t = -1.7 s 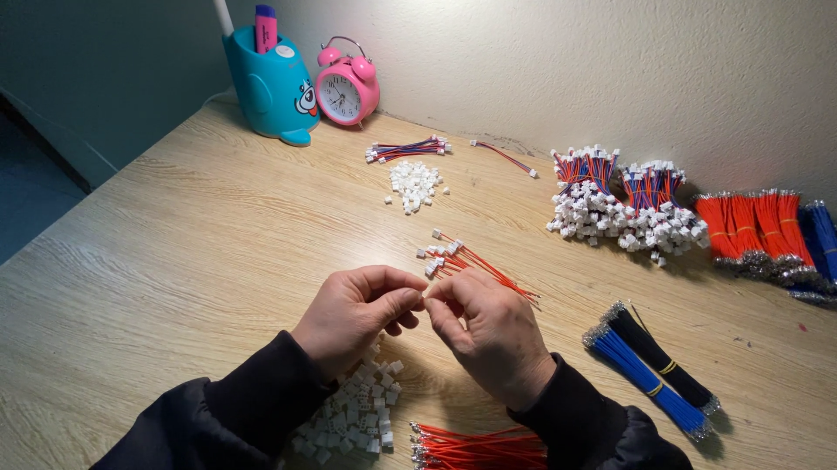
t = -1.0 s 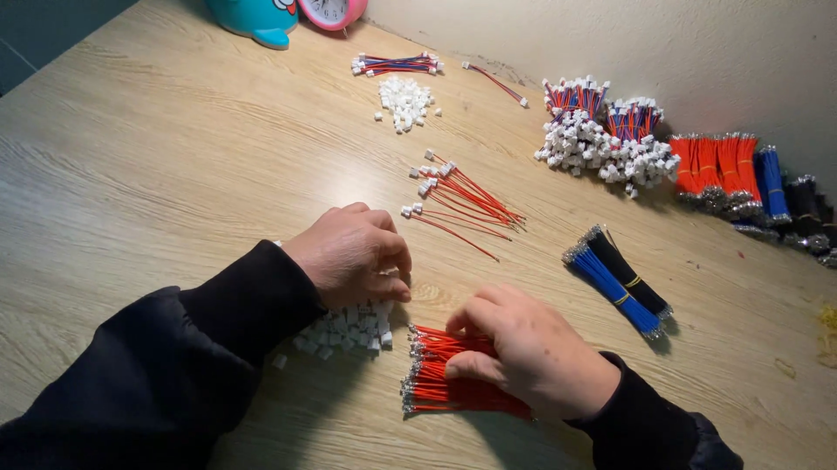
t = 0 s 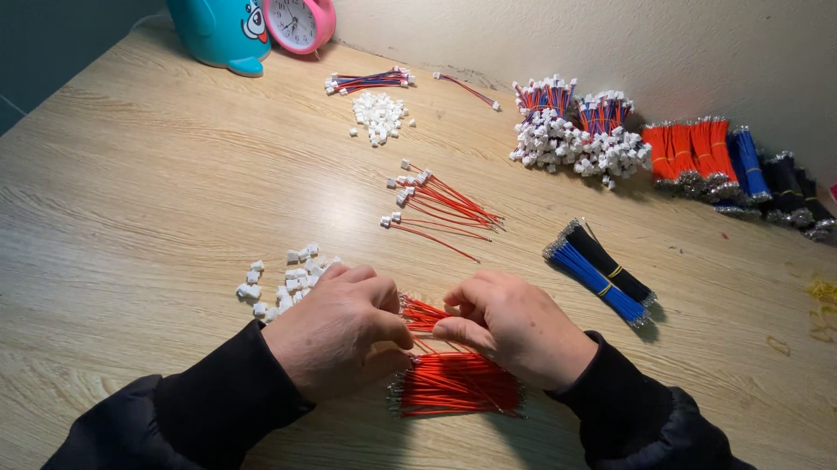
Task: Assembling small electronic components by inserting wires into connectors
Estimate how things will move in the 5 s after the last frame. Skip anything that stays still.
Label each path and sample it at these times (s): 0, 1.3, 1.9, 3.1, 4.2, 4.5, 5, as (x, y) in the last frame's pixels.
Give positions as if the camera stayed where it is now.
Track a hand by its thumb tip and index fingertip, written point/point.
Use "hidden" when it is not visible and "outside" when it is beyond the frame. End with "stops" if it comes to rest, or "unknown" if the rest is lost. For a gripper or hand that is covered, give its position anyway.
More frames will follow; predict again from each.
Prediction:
small bunch of red wires: (429, 316) (441, 265) (414, 265) (438, 204) (438, 220) (436, 223) (432, 225)
left hand: (413, 364)/(409, 353) (426, 379)/(416, 340) (396, 217)/(406, 179) (389, 307)/(366, 292) (390, 240)/(395, 224) (394, 237)/(394, 218) (398, 237)/(394, 219)
right hand: (434, 333)/(453, 316) (463, 295)/(463, 292) (418, 276)/(436, 283) (431, 214)/(433, 219) (423, 228)/(424, 240) (422, 234)/(425, 244) (420, 238)/(423, 242)

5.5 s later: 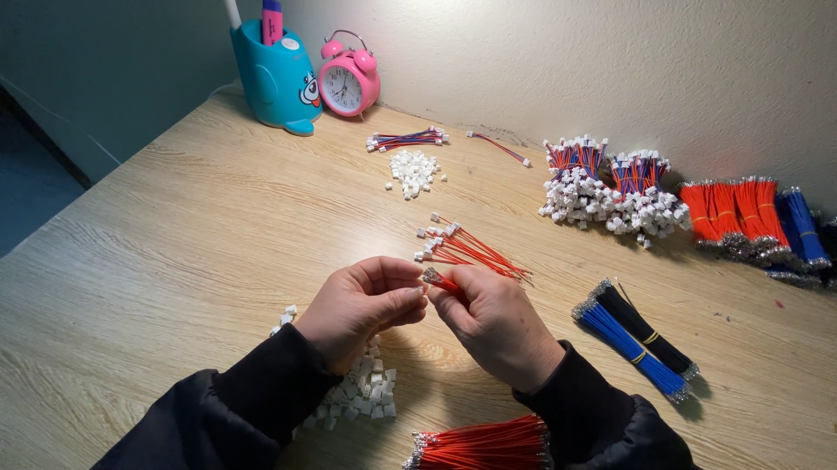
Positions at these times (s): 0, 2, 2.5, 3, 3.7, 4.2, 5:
small bunch of red wires: (446, 283) outside outside (684, 404) (456, 266) (453, 287) (453, 284)
small white connector: (422, 290) (408, 271) (408, 271) (408, 271) (408, 271) (408, 271) hidden
left hand: (418, 295)/(419, 275) outside (365, 339)/(367, 324) (395, 379)/(386, 382) (402, 395)/(393, 371) (385, 378)/(385, 376) (407, 297)/(416, 276)
right hand: (431, 292)/(448, 309) outside unknown

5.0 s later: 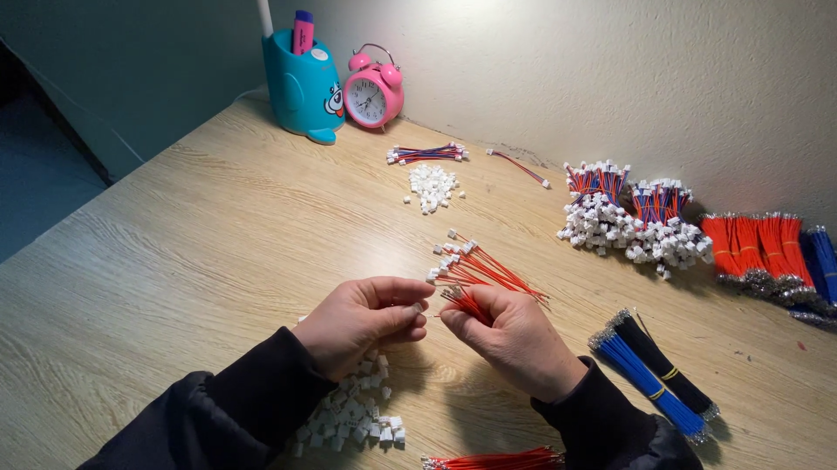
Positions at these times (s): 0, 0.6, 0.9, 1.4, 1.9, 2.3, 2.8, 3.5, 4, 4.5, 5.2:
small bunch of red wires: (467, 304) (463, 305) (459, 307) (456, 307) (449, 302) (454, 305) (506, 262) (443, 317) (468, 300) (460, 307) (466, 303)
small white connector: (417, 308) (425, 315) (426, 313) (427, 313) (427, 303) (430, 305) (425, 292) (418, 275) stops
single red wire: hidden (436, 317) (435, 316) (435, 315) (442, 314) (448, 312) (456, 311) (489, 304) hidden hidden hidden
left hand: (419, 314)/(429, 293) (422, 319)/(428, 308) (422, 314)/(424, 304) (422, 309)/(427, 303) (423, 299)/(425, 293) (425, 303)/(427, 299) (418, 302)/(421, 299) (397, 433)/(396, 418) (414, 333)/(415, 320) (426, 318)/(431, 316) (417, 309)/(428, 299)
right hand: (444, 315)/(447, 325) (444, 315)/(461, 330) (445, 316)/(463, 331) (444, 317)/(458, 330) (440, 313)/(447, 321) (442, 315)/(455, 332) (497, 267)/(483, 264) (437, 332)/(455, 342) (450, 311)/(451, 321) (437, 319)/(463, 333) (443, 314)/(455, 326)

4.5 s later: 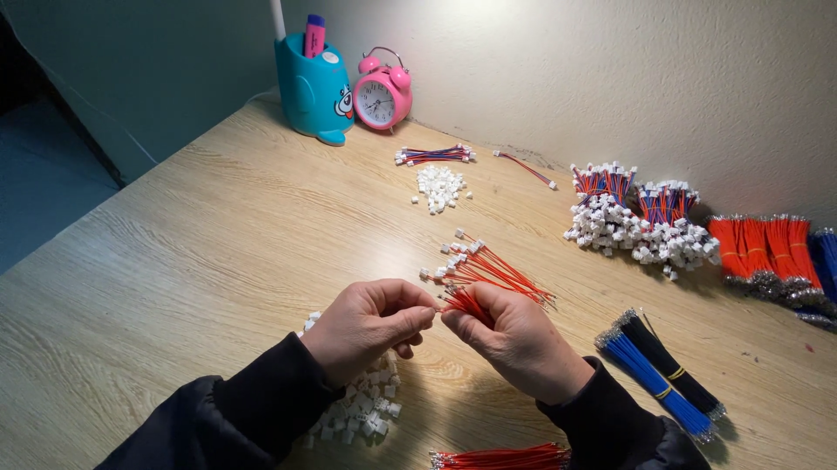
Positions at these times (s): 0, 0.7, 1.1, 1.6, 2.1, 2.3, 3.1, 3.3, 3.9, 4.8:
small white connector: hidden (429, 306) (428, 307) (428, 307) (433, 315) (433, 316) (432, 308) (432, 311) (429, 298) (423, 279)
single red wire: (439, 311) (442, 309) (441, 310) (442, 311) (443, 310) (443, 309) (442, 311) (441, 312) (441, 304) (443, 288)
left hand: (434, 314)/(438, 313) (424, 306)/(435, 297) (425, 305)/(436, 296) (425, 306)/(436, 297) (431, 310)/(439, 306) (429, 310)/(437, 305) (428, 307)/(438, 299) (429, 309)/(438, 301) (431, 301)/(437, 289) (399, 414)/(396, 399)
right hand: (444, 316)/(470, 330) (450, 311)/(461, 322) (449, 310)/(451, 323) (450, 312)/(447, 323) (449, 311)/(473, 333) (451, 310)/(460, 322) (450, 313)/(473, 333) (452, 314)/(476, 329) (458, 293)/(451, 308) (457, 307)/(473, 324)

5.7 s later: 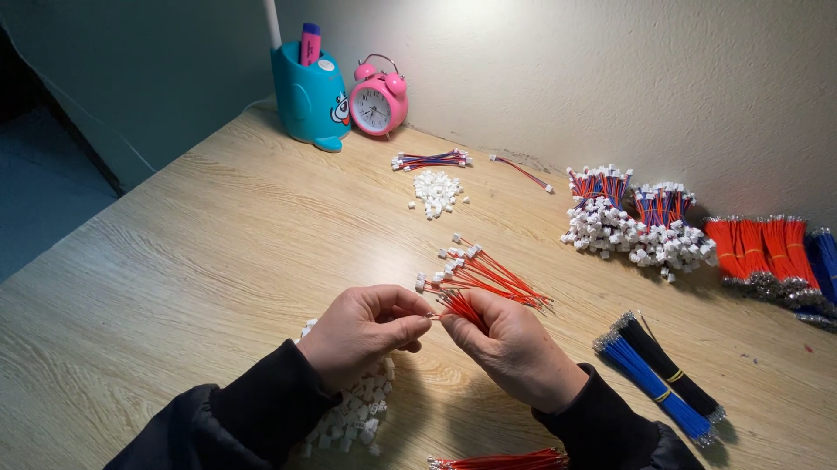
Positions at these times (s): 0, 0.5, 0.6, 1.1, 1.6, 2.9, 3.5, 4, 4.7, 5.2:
small bunch of red wires: (462, 307) (470, 303) (470, 304) (467, 303) (464, 303) (490, 274) (466, 296) (459, 299) (470, 275) (451, 294)
small white connector: hidden (425, 313) (426, 313) (426, 312) (428, 313) hidden (409, 297) stops
single red wire: (437, 317) (443, 311) (443, 312) (441, 315) (440, 315) (455, 310) (433, 296) (433, 296) hidden hidden
left hand: (431, 322)/(433, 319) (422, 316)/(431, 302) (422, 315)/(431, 304) (421, 312)/(431, 301) (424, 314)/(433, 303) (420, 304)/(429, 293) (353, 284)/(354, 283) (371, 312)/(368, 313) (411, 290)/(419, 280) (424, 304)/(432, 304)
right hand: (444, 318)/(459, 335) (447, 315)/(463, 324) (447, 316)/(459, 323) (448, 316)/(455, 327) (448, 316)/(457, 327) (478, 284)/(466, 283) (456, 308)/(455, 313) (453, 310)/(455, 320) (454, 289)/(456, 299) (433, 306)/(453, 323)

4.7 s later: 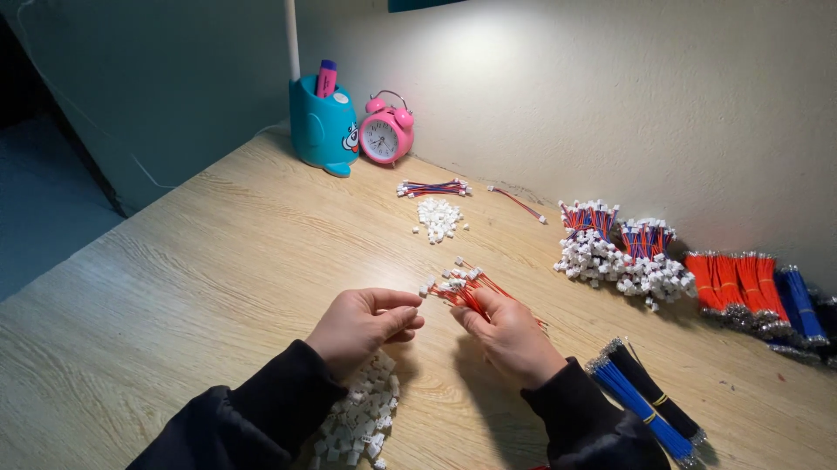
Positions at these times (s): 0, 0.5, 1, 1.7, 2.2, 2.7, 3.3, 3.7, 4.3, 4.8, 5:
small bunch of red wires: (471, 299) (453, 315) (461, 312) (449, 314) (445, 316) (470, 291) (443, 314) (447, 317) (457, 311) stops
small white connector: hidden hidden hidden hidden hidden hidden (393, 319) (406, 319) (425, 319) (417, 315) (419, 314)
left hand: (415, 311)/(422, 302) (428, 325)/(435, 325) (421, 320)/(427, 311) (421, 321)/(425, 312) (425, 319)/(424, 311) (371, 325)/(375, 316) (390, 320)/(390, 324) (421, 322)/(429, 318) (420, 318)/(426, 318) (416, 315)/(419, 297) (416, 315)/(419, 298)
right hand: (455, 311)/(457, 321) (436, 327)/(454, 343) (441, 326)/(446, 331) (444, 330)/(464, 340) (439, 330)/(439, 334) (465, 299)/(457, 303) (431, 326)/(438, 340) (430, 331)/(439, 344) (435, 322)/(441, 333) (437, 323)/(446, 338) (438, 323)/(447, 338)

